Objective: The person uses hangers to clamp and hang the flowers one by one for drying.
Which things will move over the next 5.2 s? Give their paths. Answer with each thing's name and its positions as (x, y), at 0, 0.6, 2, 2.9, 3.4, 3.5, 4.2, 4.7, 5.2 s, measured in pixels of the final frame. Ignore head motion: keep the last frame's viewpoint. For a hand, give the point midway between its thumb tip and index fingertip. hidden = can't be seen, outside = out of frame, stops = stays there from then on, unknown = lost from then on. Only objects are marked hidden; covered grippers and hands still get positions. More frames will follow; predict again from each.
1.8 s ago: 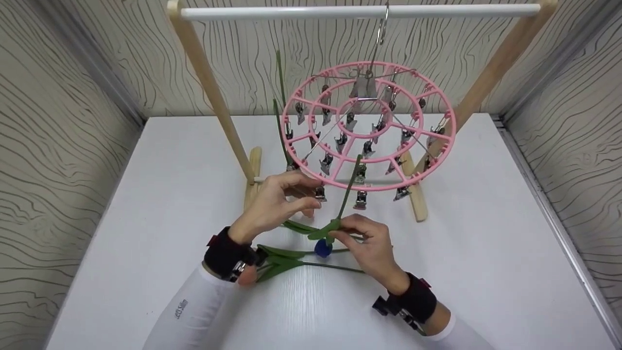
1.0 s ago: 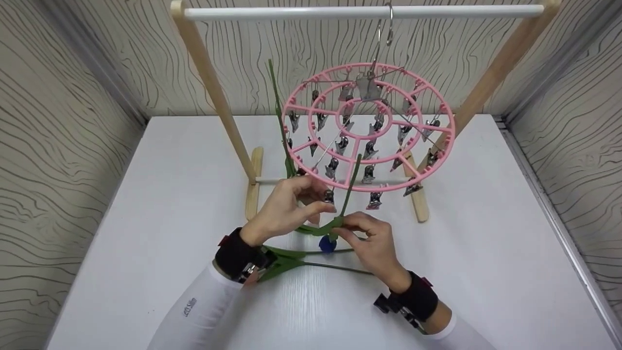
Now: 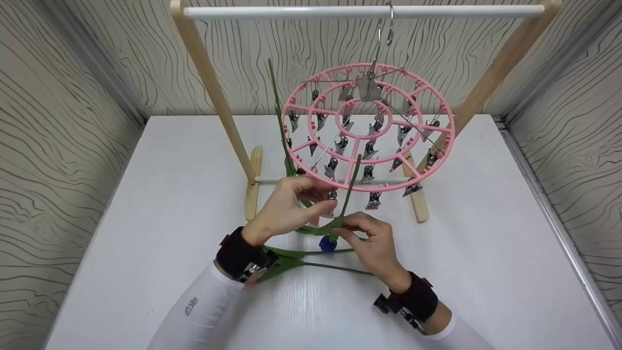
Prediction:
blue tulip with green stem: (339, 220) (339, 220) (336, 210) (325, 198) (314, 191) (310, 189) (296, 169) stops
white tulip with green stem: (305, 229) (305, 229) (305, 229) (305, 229) (305, 229) (305, 229) (315, 227) (321, 225) (326, 239)
left hand: (342, 208) (342, 204) (341, 201) (326, 196) (315, 191) (315, 190) (294, 196) (308, 231) (325, 248)
right hand: (344, 237) (343, 237) (338, 228) (354, 237) (357, 242) (357, 243) (361, 241) (375, 241) (383, 253)

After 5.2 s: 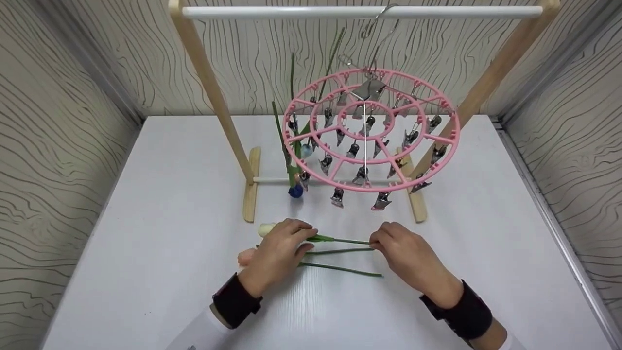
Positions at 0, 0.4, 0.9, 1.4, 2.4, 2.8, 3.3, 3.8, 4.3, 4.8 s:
white tulip with green stem: (324, 238) (326, 240) (329, 234) (342, 240) (365, 238) (371, 238) (372, 236) (376, 230) (367, 220) (365, 216)
left hand: (323, 248) (322, 250) (321, 248) (331, 257) (345, 251) (325, 215) (341, 203) (345, 206) (349, 206) (354, 210)
right hand: (381, 253) (380, 254) (384, 267) (387, 251) (397, 227) (399, 227) (398, 225) (399, 219) (384, 211) (379, 210)

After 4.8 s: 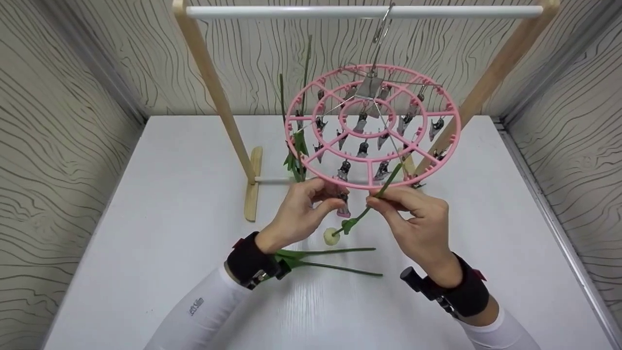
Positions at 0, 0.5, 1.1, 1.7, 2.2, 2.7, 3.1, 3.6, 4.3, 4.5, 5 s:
white tulip with green stem: (363, 214) (358, 202) (355, 201) (353, 200) (341, 195) (333, 191) (366, 195) (350, 187) stops
left hand: (353, 209) (354, 205) (358, 207) (356, 206) (345, 202) (335, 200) (334, 201) (319, 222) (309, 257) (310, 261) (309, 265)
right hand: (378, 208) (372, 207) (365, 204) (367, 200) (370, 218) (369, 236) (367, 245) (363, 251) (360, 257) (361, 259) (367, 254)

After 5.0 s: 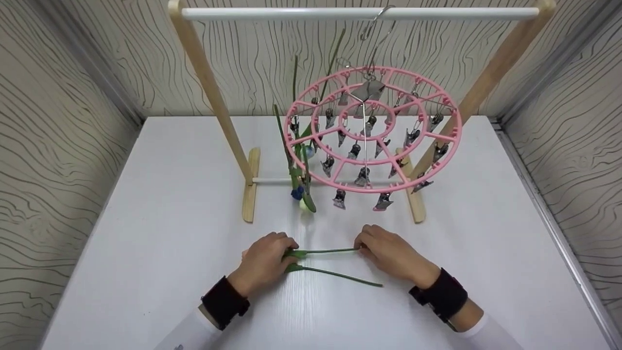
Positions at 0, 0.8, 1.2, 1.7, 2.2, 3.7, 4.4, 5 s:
pink tulip with green stem: (310, 252) (317, 238) (327, 242) (347, 241) (358, 238) (380, 232) (378, 224) (374, 217)
left hand: (306, 265) (310, 251) (323, 256) (343, 258) (352, 257) (376, 211) (373, 215) (373, 215)
right hand: (365, 259) (387, 240) (379, 251) (376, 242) (380, 240) (397, 236) (393, 227) (384, 224)

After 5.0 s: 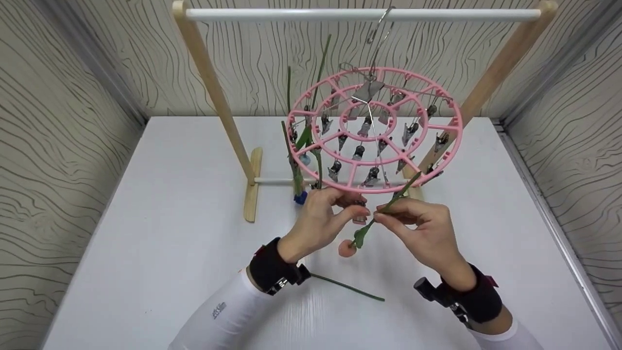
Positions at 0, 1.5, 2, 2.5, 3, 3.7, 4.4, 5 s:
pink tulip with green stem: (375, 218) (361, 211) (347, 205) (335, 203) (323, 195) stops
pink tulip with green stem: (313, 275) (313, 275) (313, 275) (313, 275) (313, 275) (307, 273) (315, 266) (318, 256)
left hand: (374, 216) (369, 216) (355, 210) (341, 205) (328, 199) (312, 222) (322, 262) (321, 266)
right hand: (385, 224) (377, 221) (375, 243) (360, 262) (350, 286) (354, 292) (364, 282) (373, 269)

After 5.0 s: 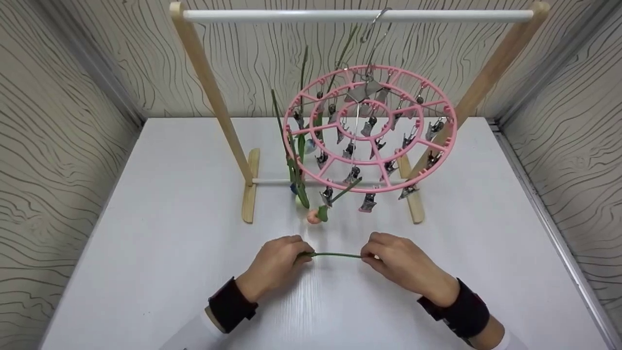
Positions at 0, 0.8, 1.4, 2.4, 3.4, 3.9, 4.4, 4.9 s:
pink tulip with green stem: (317, 254) (321, 239) (345, 232) (371, 231) (374, 229) (372, 229) (369, 226) (368, 223)
left hand: (320, 266) (320, 253) (345, 248) (361, 234) (380, 209) (383, 210) (375, 211) (373, 212)
right hand: (371, 268) (395, 249) (375, 242) (402, 228) (401, 227) (398, 228) (394, 224) (393, 219)

